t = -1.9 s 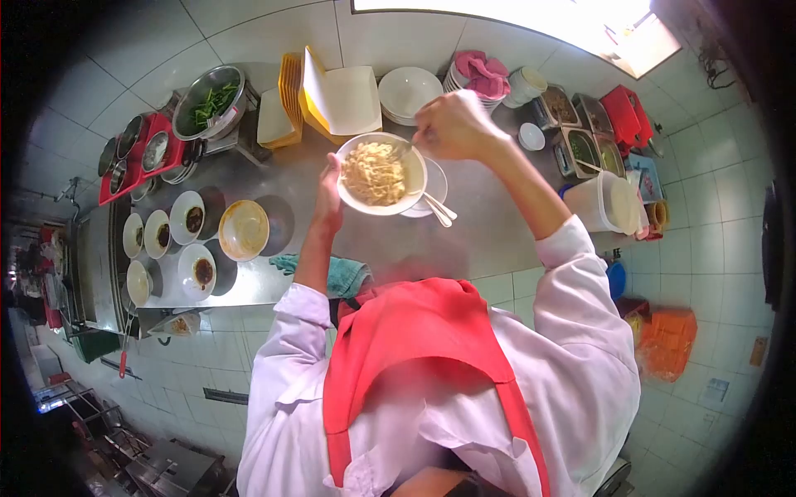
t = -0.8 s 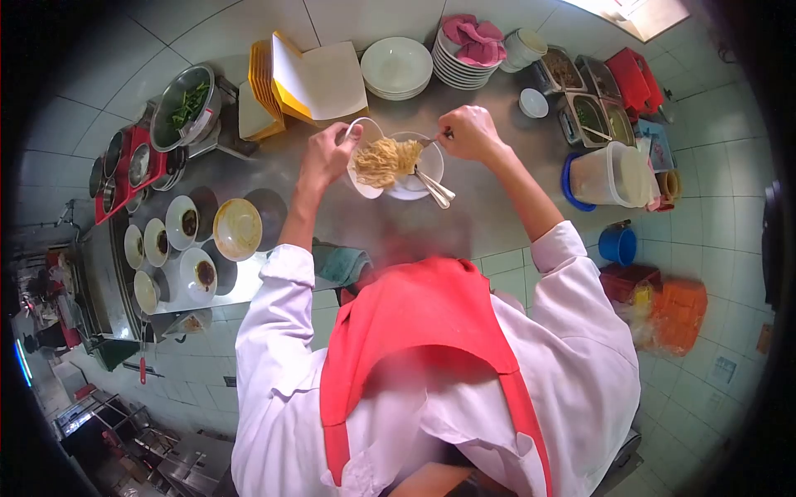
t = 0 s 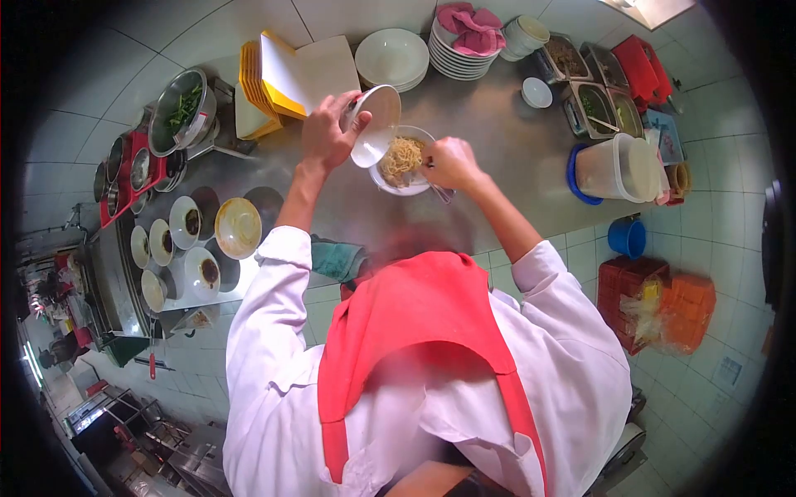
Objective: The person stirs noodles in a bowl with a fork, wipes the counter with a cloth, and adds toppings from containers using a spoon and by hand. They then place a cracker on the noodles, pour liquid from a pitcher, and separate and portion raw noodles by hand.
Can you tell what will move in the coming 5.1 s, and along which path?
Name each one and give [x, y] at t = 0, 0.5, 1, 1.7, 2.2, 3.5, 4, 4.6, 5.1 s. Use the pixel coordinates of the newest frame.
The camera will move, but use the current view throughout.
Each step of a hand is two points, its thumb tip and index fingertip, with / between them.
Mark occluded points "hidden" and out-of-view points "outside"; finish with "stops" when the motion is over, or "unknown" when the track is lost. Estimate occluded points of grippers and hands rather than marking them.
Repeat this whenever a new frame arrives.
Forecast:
white mixing bowl: [376, 125] [352, 131] [319, 145] [283, 213] [290, 228] [283, 260] [277, 269] [254, 279] [170, 305]
metal fork: [420, 168] [415, 170] [394, 206] [369, 169] [353, 177] [363, 190] [330, 189] [396, 145] [154, 231]
left hand: [375, 114]/[360, 96] [344, 118]/[330, 105] [296, 137]/[292, 131] [249, 218]/[261, 208] [257, 234]/[268, 223] [256, 276]/[266, 261] [252, 288]/[262, 272] [235, 299]/[243, 284] [173, 323]/[180, 314]
right hand: [430, 166]/[433, 165] [422, 170]/[425, 167] [419, 203]/[423, 206] [395, 177]/[396, 178] [368, 171]/[372, 164] [375, 179]/[380, 170] [350, 174]/[352, 169] [407, 145]/[419, 139] [159, 231]/[160, 234]

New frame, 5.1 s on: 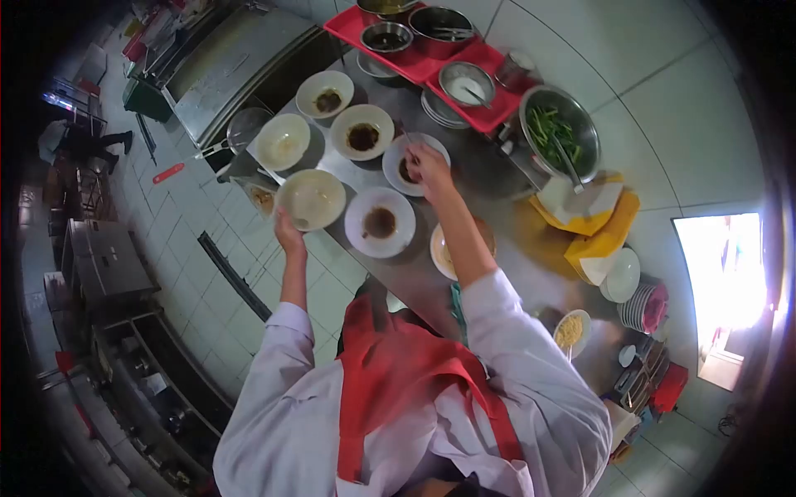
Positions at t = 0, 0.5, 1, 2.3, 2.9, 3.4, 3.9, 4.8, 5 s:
white mixing bowl: [311, 200] [323, 188] stops
cooked noodles: [570, 332] [570, 332] [570, 332] [571, 332] [570, 332] [570, 332] [572, 335] [626, 371] [607, 353]
white serving bowl: [572, 334] [572, 334] [572, 334] [572, 336] [570, 334] [570, 334] [573, 337] [625, 372] [608, 353]
spoon and fork pair: [570, 353] [570, 353] [570, 353] [572, 370] [566, 363] [566, 363] [567, 365] [615, 396] [596, 379]
teal cloth: [456, 302] [456, 302] [517, 291] [514, 330] [522, 344] [561, 346] [557, 350] [585, 366] [585, 366]
left hand: [279, 208]/[289, 203] [297, 206]/[294, 203] [274, 200]/[288, 199] [551, 343]/[551, 326] [545, 309]/[540, 306] [556, 318]/[541, 320] [556, 330]/[542, 329] [592, 355]/[590, 344] [564, 341]/[568, 330]
right hand: [411, 148]/[406, 150] [397, 176]/[402, 170] [513, 287]/[518, 272] [585, 382]/[590, 379] [601, 387]/[601, 383] [590, 357]/[591, 349] [580, 349]/[581, 341] [656, 370]/[658, 371] [651, 358]/[652, 357]

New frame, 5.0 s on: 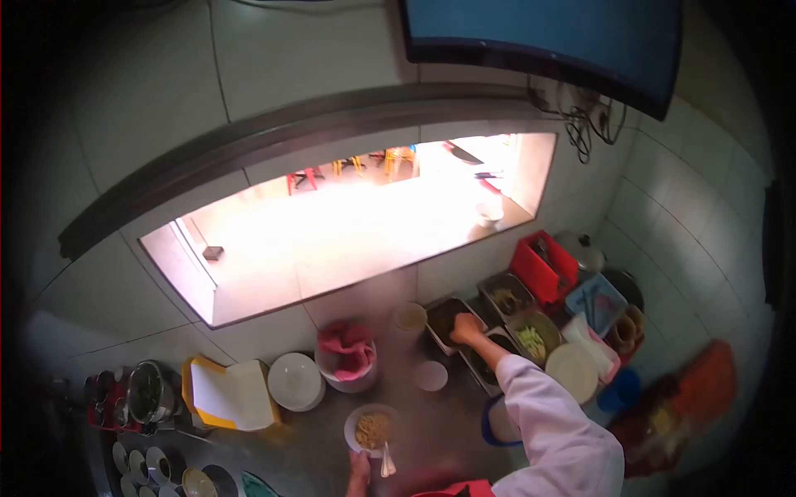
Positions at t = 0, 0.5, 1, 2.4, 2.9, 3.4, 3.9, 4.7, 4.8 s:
spoon and fork pair: [387, 460] [401, 446] stops
small metal ladle: hidden [450, 323] [468, 320] [402, 418] [455, 336] [456, 326] [436, 350] [455, 323] [465, 322]
left hand: [368, 454]/[365, 442] [365, 449]/[371, 444] [369, 447]/[377, 441] [374, 446]/[372, 436] [375, 439]/[378, 434] [375, 440]/[376, 432] stops
right hand: [454, 333]/[458, 328] [458, 332]/[461, 327] [465, 327]/[472, 327] [411, 425]/[414, 425] [461, 348]/[465, 350] [463, 327]/[466, 324] [446, 355]/[451, 356] [464, 329]/[466, 328] [477, 322]/[481, 319]

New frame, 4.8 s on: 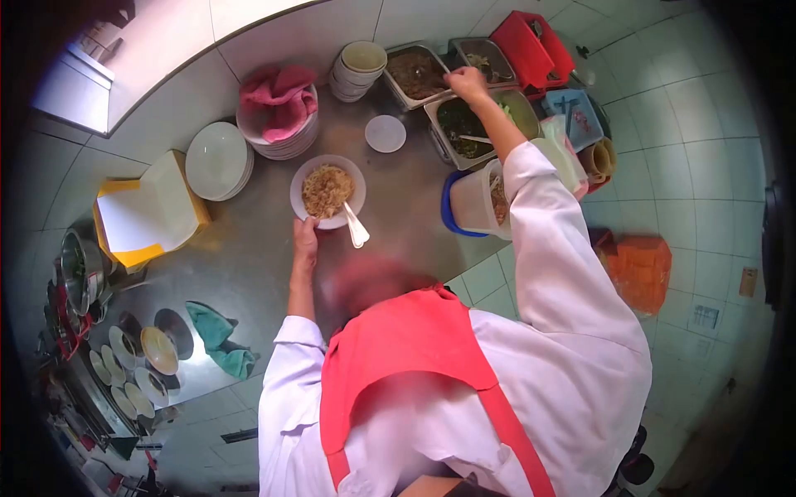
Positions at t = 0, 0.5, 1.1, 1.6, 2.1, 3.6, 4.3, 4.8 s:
cooked noodles: [327, 190] [327, 190] [327, 190] [327, 190] [327, 190] [424, 222] [448, 222] [431, 226]
white serving bowl: [327, 191] [327, 191] [327, 191] [327, 191] [327, 191] [426, 224] [450, 225] [435, 227]
spoon and fork pair: [354, 226] [354, 226] [354, 226] [354, 226] [354, 226] [432, 271] [458, 271] [455, 271]
long metal spoon: [473, 138] [464, 129] [451, 149] [373, 195] [375, 191] [480, 140] stops
metal spoon: hidden [492, 186] [492, 186] hidden hidden [493, 191] [497, 201] [452, 216]
left hand: [313, 217]/[311, 204] [334, 227]/[335, 225] [341, 222]/[339, 214] [350, 223]/[346, 204] [351, 220]/[358, 212] [395, 243]/[403, 225] [419, 242]/[424, 230] [411, 245]/[416, 237]
right hand: [449, 77]/[453, 76] [471, 132]/[471, 128] [463, 147]/[469, 151] [390, 196]/[395, 196] [393, 192]/[397, 190] [504, 196]/[505, 192] [502, 207]/[501, 208] [462, 228]/[463, 227]

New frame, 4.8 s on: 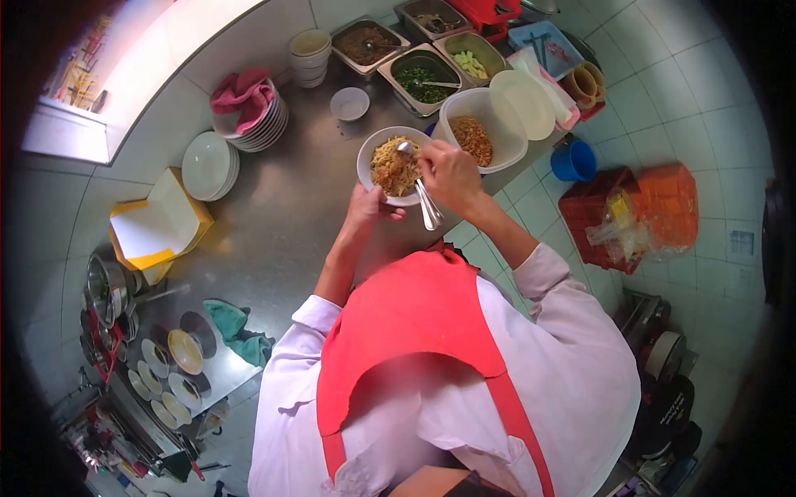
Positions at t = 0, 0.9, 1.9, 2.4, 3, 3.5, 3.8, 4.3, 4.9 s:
cooked noodles: [394, 166] [289, 233] [248, 269] stops
white serving bowl: [396, 165] [293, 234] [252, 253] stops
spoon and fork pair: [428, 206] [325, 254] hidden hidden [289, 260] stops
metal tongs: hidden hidden [101, 289] [156, 353] [307, 360] [306, 355] [312, 356] [317, 348] [313, 361]
golden fried cracker: hidden hidden hidden hidden hidden hidden [307, 344] [307, 346] [304, 365]
left hand: [383, 193]/[390, 185] [294, 262]/[297, 255] [273, 337]/[270, 330] [292, 328]/[288, 322] [317, 361]/[320, 353] [321, 358]/[324, 350] stops
right hand: [424, 161]/[427, 161] [426, 118]/[431, 108] [114, 303]/[110, 292] [172, 353]/[156, 344] [314, 359]/[317, 352] [316, 355]/[320, 352] [321, 354]/[328, 354] [327, 346]/[328, 342] [322, 355]/[326, 352]

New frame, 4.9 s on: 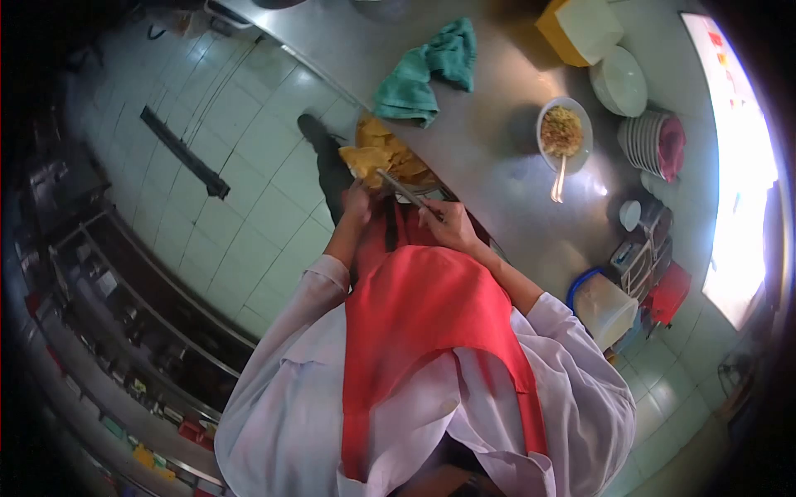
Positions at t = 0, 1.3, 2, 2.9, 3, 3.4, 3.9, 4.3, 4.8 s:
cooked noodles: [561, 130] hidden [567, 137] [733, 190] [733, 177] hidden hidden hidden hidden
white serving bowl: [565, 135] [565, 135] [575, 141] [735, 197] [734, 180] [726, 150] [723, 162] stops
spoon and fork pair: [558, 180] hidden [562, 182] [732, 222] hidden hidden hidden hidden hidden
golden fried cracker: [364, 162] [626, 121] [615, 179] [740, 211] [736, 192] [728, 148] stops
tan plastic pitcher: hidden hidden [607, 368] [607, 368] [607, 368] [607, 368] [610, 370] [618, 369] [610, 344]
left hand: [366, 175]/[374, 171] [363, 117]/[369, 118] [559, 142]/[561, 127] [732, 192]/[729, 186] [737, 174]/[732, 171] [735, 151]/[729, 153] [729, 174]/[722, 169] [739, 191]/[729, 174] [736, 162]/[731, 146]
right hand: [426, 210]/[425, 210] outside [624, 352]/[627, 349] [606, 408]/[611, 407] [572, 419]/[575, 418] [577, 399]/[578, 399] [601, 376]/[599, 373] [613, 373]/[608, 372] [604, 350]/[603, 350]

